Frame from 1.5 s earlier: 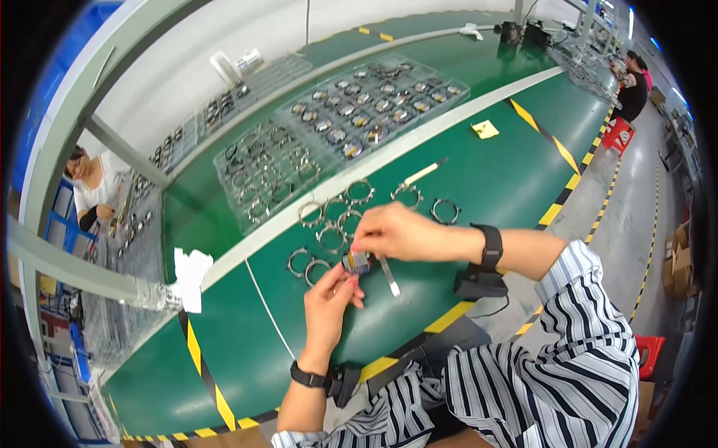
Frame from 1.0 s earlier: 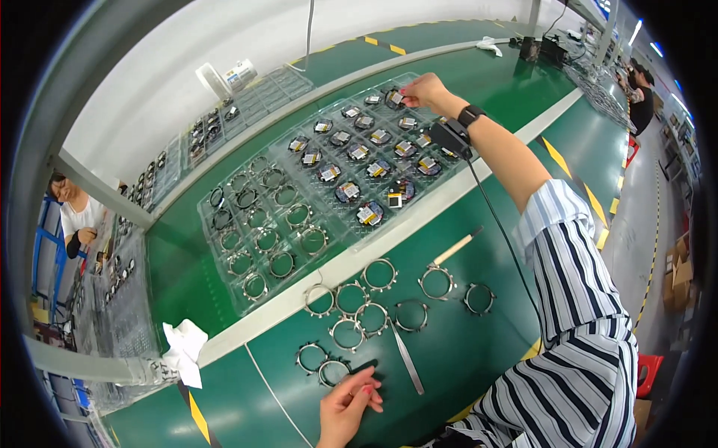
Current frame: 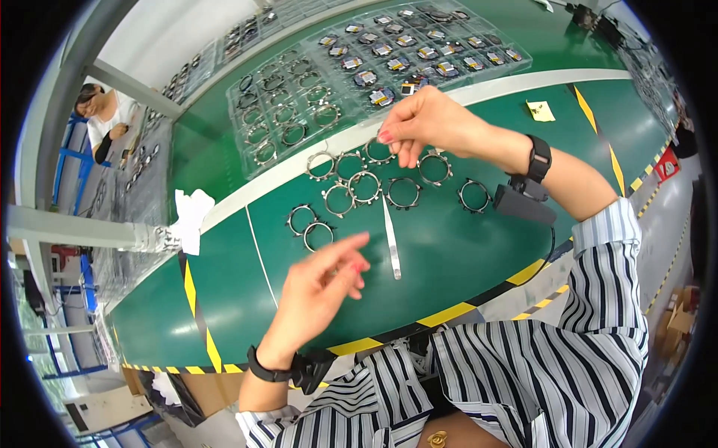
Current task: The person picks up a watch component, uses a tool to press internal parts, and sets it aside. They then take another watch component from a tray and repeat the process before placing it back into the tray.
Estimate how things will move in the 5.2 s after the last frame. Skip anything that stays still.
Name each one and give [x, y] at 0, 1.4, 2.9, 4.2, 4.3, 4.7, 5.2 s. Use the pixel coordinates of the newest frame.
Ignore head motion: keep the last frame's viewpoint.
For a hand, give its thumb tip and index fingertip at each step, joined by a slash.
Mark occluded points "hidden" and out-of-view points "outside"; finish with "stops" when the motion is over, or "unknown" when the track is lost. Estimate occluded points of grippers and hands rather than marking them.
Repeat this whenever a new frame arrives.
open dark watch case with battery: hidden hidden hidden hidden hidden [353, 249] [337, 297]
open silver watch case with battery: hidden hidden hidden hidden hidden [401, 269] [395, 254]
black watch case with dark face: hidden hidden hidden hidden hidden [384, 260] [435, 213]
left hand: [357, 262]/[370, 239] [306, 232]/[310, 226] [288, 227]/[295, 220] [333, 285]/[332, 274] [348, 292]/[352, 278] [354, 259]/[358, 236] [345, 309]/[332, 285]
right hand: [386, 142]/[382, 145] [414, 24]/[414, 21] [427, 24]/[445, 18] unknown

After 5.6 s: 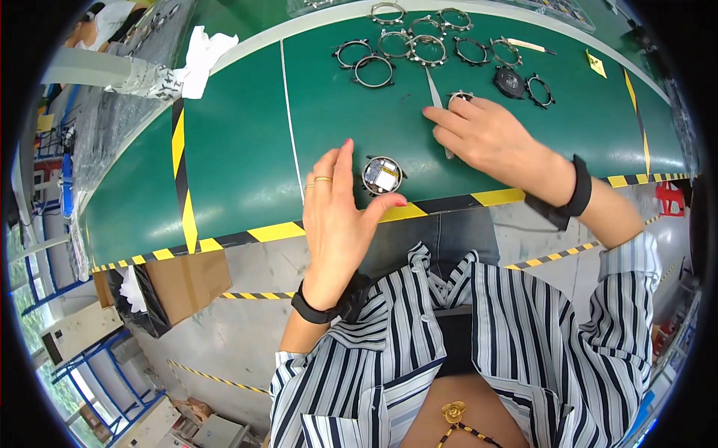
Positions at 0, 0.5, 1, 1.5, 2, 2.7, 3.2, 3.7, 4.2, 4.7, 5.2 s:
open dark watch case with battery: [383, 176] [367, 168] [370, 170] [373, 171] [373, 170] [374, 168] [376, 169] [372, 164] [372, 151] stops
metal tweezers: [436, 103] [457, 140] [477, 182] [435, 190] [417, 197] hidden hidden [448, 193] [443, 178] [432, 175] [442, 177]
left hand: [384, 192]/[349, 147] [386, 189]/[345, 144] [380, 199]/[353, 162] [389, 196]/[373, 179] [385, 192]/[373, 175] [386, 190]/[374, 170] [384, 189]/[375, 168] [363, 185]/[356, 161] [383, 175]/[370, 157] [384, 175]/[371, 157] [392, 178]/[372, 157]
right hand: [462, 144]/[452, 130] [449, 118]/[444, 112] [462, 177]/[457, 171] [413, 181]/[402, 172] [407, 190]/[395, 175] [411, 194]/[390, 173] [414, 193]/[398, 175] [423, 183]/[413, 174] [416, 166]/[403, 157] [405, 163]/[394, 153] [419, 164]/[409, 155]

